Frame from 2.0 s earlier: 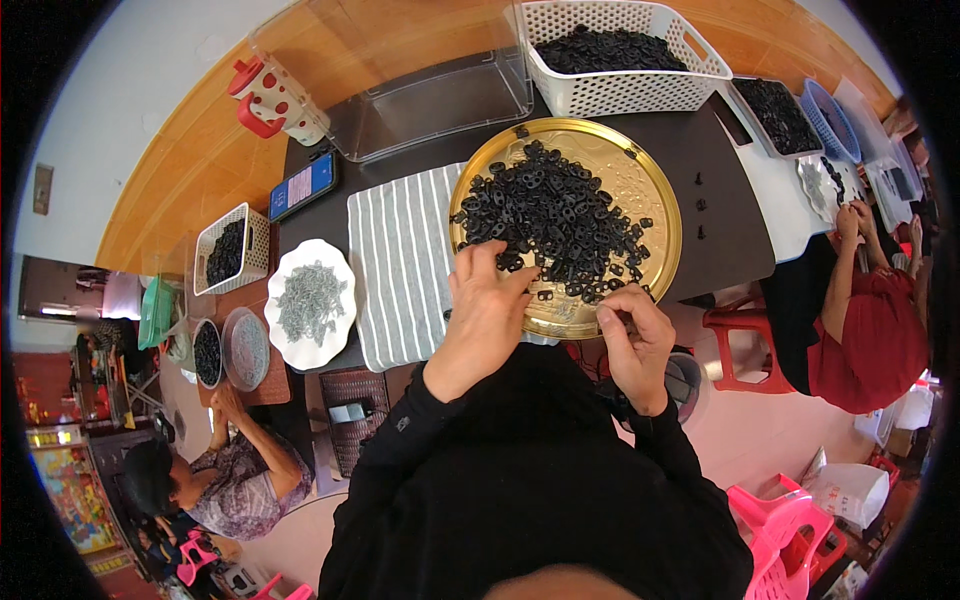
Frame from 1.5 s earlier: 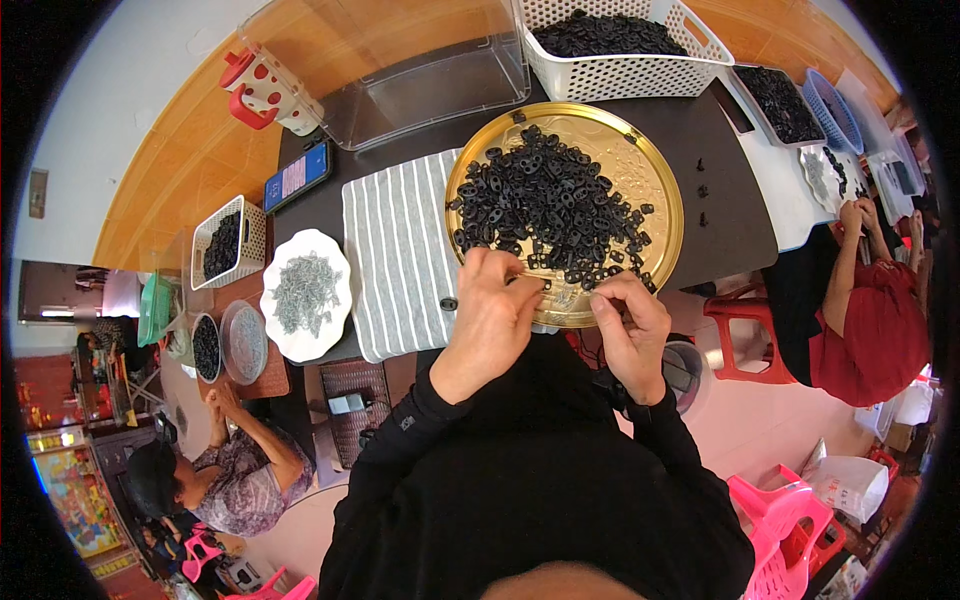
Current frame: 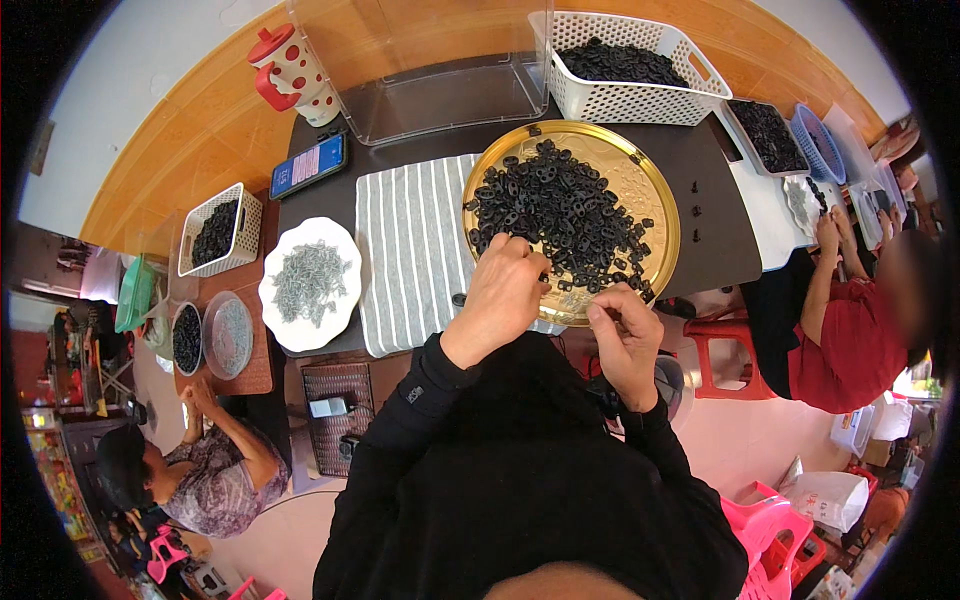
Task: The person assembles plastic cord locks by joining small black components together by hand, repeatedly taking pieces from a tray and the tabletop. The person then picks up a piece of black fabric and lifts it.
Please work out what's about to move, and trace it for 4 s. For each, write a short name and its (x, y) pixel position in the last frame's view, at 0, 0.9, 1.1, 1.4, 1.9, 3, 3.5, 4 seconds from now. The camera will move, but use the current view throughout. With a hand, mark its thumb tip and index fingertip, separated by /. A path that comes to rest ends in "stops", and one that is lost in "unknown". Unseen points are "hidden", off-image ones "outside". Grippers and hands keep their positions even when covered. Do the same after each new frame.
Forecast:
black slotted cord lock body: (543, 276) (546, 274) (546, 275) (554, 304) (536, 320) (522, 336) (447, 345) (433, 345)
left hand: (537, 283)/(543, 269) (534, 276)/(541, 268) (537, 274)/(545, 266) (543, 306)/(549, 297) (523, 323)/(530, 305) (514, 345)/(519, 330) (443, 356)/(445, 332) (433, 348)/(433, 319)

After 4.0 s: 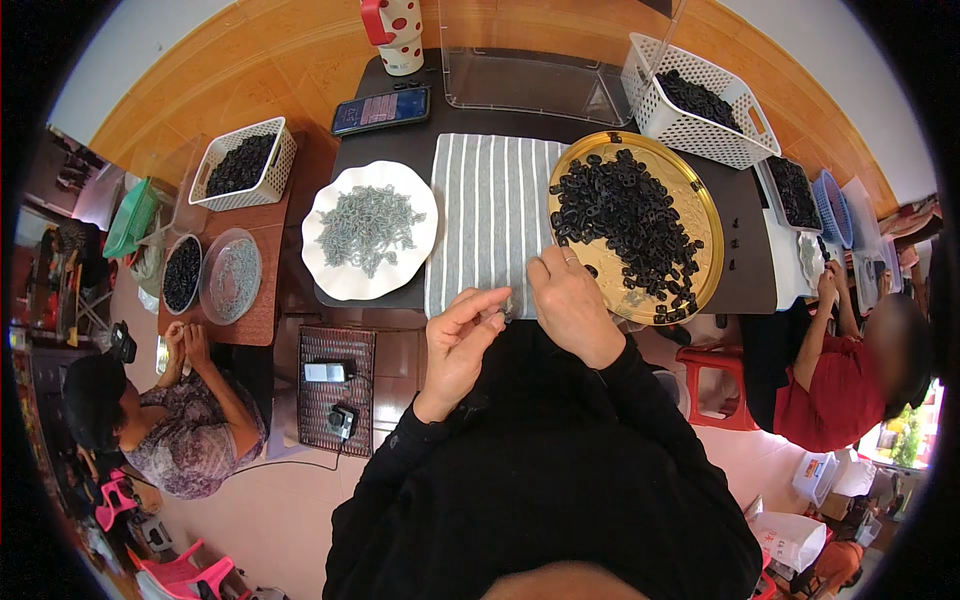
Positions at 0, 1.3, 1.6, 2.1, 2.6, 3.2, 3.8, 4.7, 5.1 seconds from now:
black oval cord lock cap: hidden (534, 300) (532, 304) (530, 303) (537, 306) (541, 317) (543, 324) hidden hidden
black slotted cord lock body: (504, 316) (528, 313) (527, 314) (529, 311) (535, 311) (540, 318) (542, 326) hidden hidden
left hand: (501, 319)/(510, 290) (518, 319)/(525, 288) (517, 322)/(526, 290) (521, 316)/(527, 287) (528, 321)/(532, 290) (533, 328)/(535, 302) (536, 332)/(538, 310) (525, 324)/(530, 299) (550, 325)/(556, 304)
right hand: (543, 290)/(542, 280) (545, 296)/(532, 290) (543, 301)/(530, 294) (541, 304)/(533, 293) (539, 324)/(538, 296) (547, 327)/(547, 304) (550, 330)/(549, 311) (685, 194)/(679, 184) (601, 281)/(600, 273)

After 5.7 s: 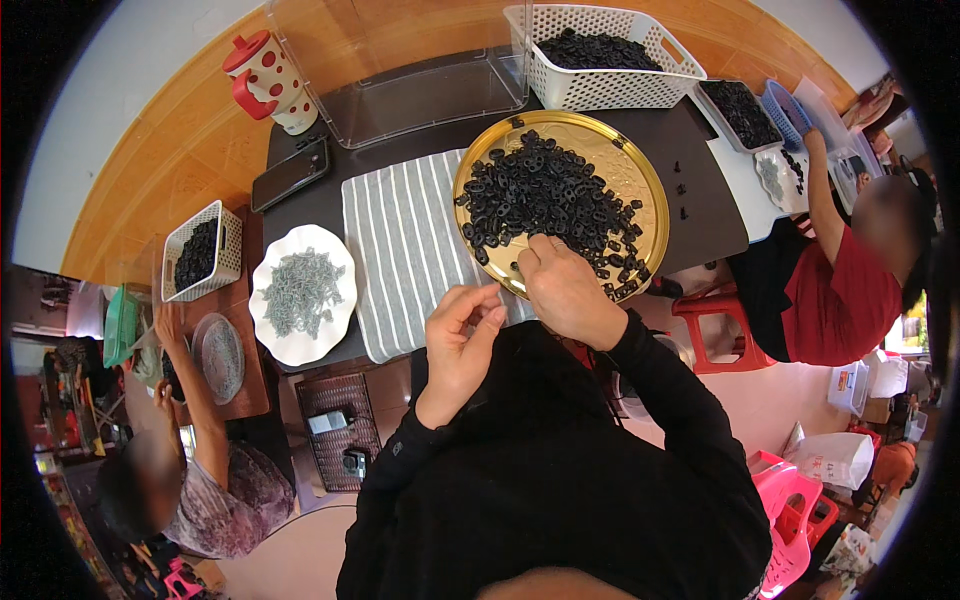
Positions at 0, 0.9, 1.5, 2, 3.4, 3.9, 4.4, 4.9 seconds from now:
black oval cord lock cap: (514, 265) (432, 277) stops
black slotted cord lock body: hidden hidden hidden hidden (506, 316) (502, 319) (494, 318) (423, 329)
left hand: (502, 310)/(502, 289) (429, 287)/(423, 268) (478, 305)/(483, 288) (503, 333)/(513, 313) (498, 320)/(499, 299) (498, 324)/(498, 300) (489, 323)/(488, 302) (414, 334)/(411, 318)
right hand: (534, 279)/(535, 271) (530, 269)/(525, 255) (532, 294)/(526, 291) (586, 283)/(584, 274) (528, 310)/(521, 307) (514, 314)/(515, 313) (514, 298)/(510, 293) (457, 289)/(438, 269)

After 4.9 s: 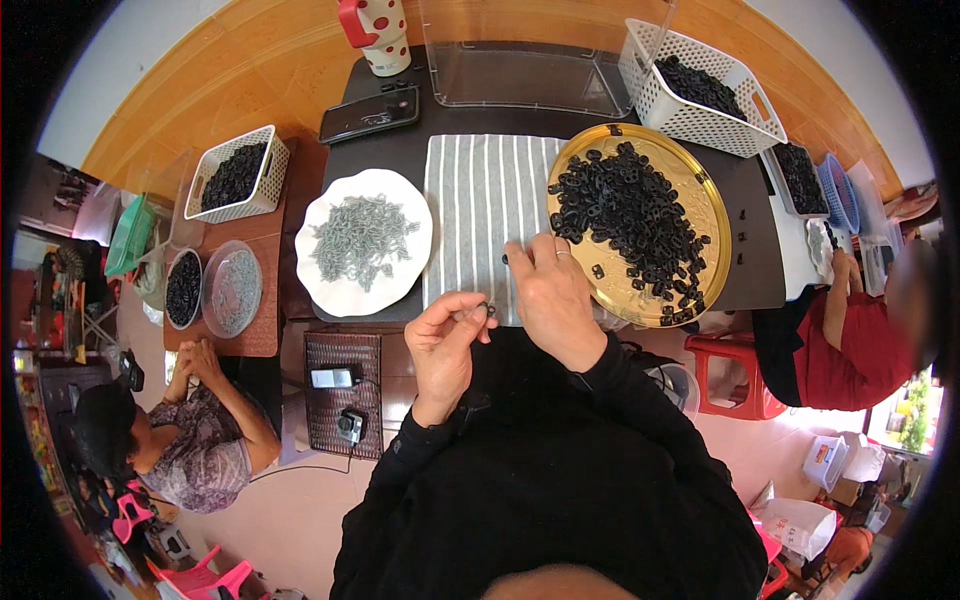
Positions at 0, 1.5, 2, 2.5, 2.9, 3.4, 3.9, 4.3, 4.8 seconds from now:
black oval cord lock cap: (506, 258) (505, 268) (505, 271) (506, 275) (506, 283) (511, 298) (511, 300) stops
black slotted cord lock body: (489, 307) (486, 315) (488, 316) (490, 318) (493, 316) (509, 315) stops
left hand: (478, 311)/(480, 294) (474, 315)/(474, 301) (476, 314)/(479, 300) (477, 316)/(479, 302) (483, 316)/(487, 303) (500, 318)/(499, 293) stops
right hand: (528, 276)/(515, 250) (519, 273)/(519, 264) (530, 286)/(519, 275) (519, 286)/(516, 274) (521, 286)/(513, 279) (521, 295)/(511, 288) (522, 295)/(511, 292) (521, 299)/(513, 297) (516, 318)/(510, 296)

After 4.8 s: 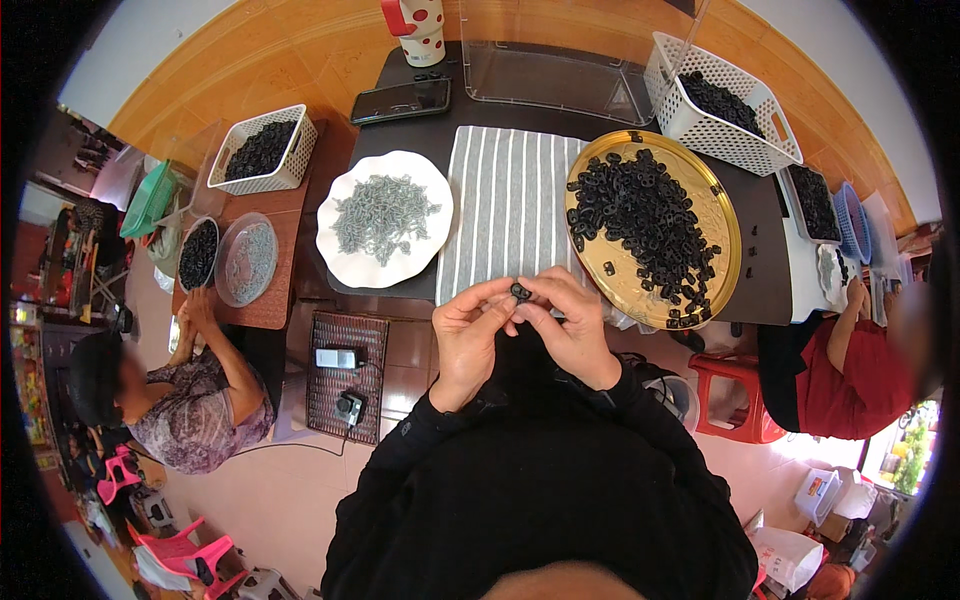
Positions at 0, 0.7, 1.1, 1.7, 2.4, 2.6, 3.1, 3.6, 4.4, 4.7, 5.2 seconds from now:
black oval cord lock cap: (519, 291) (527, 296) (528, 298) (529, 297) (537, 305) (537, 306) (540, 306) (546, 310) hidden hidden hidden
black slotted cord lock body: (521, 297) (527, 299) (528, 303) (529, 299) (537, 306) (537, 307) (540, 307) (546, 311) hidden hidden hidden
left hand: (510, 302)/(512, 278) (516, 307)/(519, 281) (517, 306)/(521, 284) (520, 308)/(522, 279) (531, 319)/(534, 291) (532, 320)/(535, 291) (533, 318)/(536, 291) (538, 322)/(541, 296) (541, 314)/(543, 282) (545, 314)/(552, 306) (555, 316)/(562, 307)
right hand: (527, 304)/(523, 282) (534, 307)/(531, 283) (539, 299)/(534, 286) (534, 310)/(531, 282) (546, 313)/(544, 287) (546, 315)/(544, 288) (546, 315)/(547, 287) (550, 315)/(552, 291) (741, 136)/(735, 121) (664, 277)/(662, 267) (620, 281)/(620, 262)

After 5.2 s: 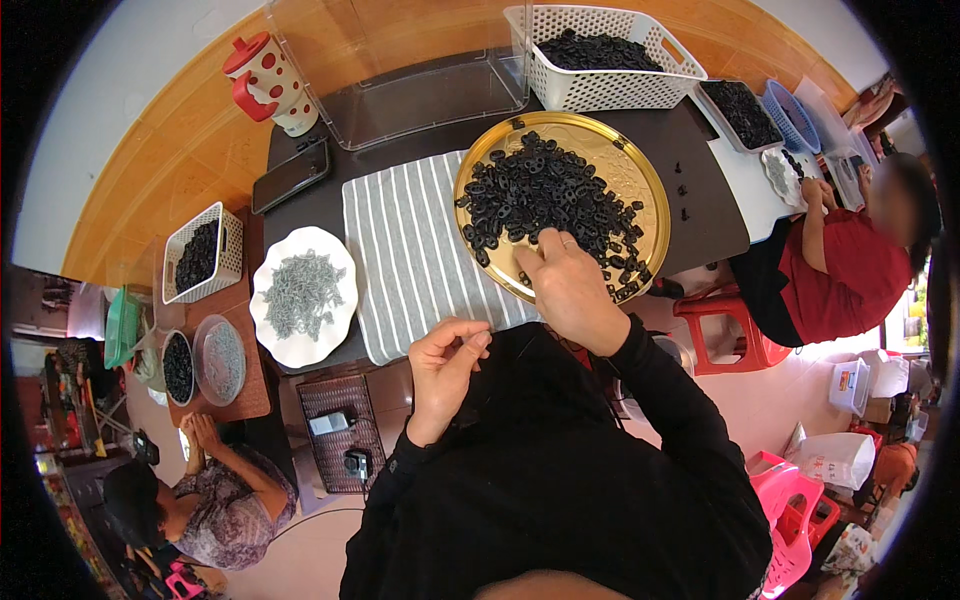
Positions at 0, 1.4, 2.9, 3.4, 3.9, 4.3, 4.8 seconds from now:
black slotted cord lock body: (523, 277) (523, 277) (528, 280) (522, 273) (529, 274) (521, 291) (499, 311)
black oval cord lock cap: hidden (469, 317) hidden hidden hidden hidden (448, 299)
left hand: (484, 336)/(488, 325) (458, 316)/(458, 305) (516, 275)/(512, 272) (509, 275)/(516, 263) (514, 274)/(519, 265) (516, 298)/(523, 279) (498, 315)/(500, 296)
right hand: (540, 278)/(534, 258) (529, 313)/(523, 306) (565, 301)/(562, 288) (559, 296)/(557, 287) (573, 286)/(574, 279) (548, 291)/(546, 288) (514, 302)/(511, 301)

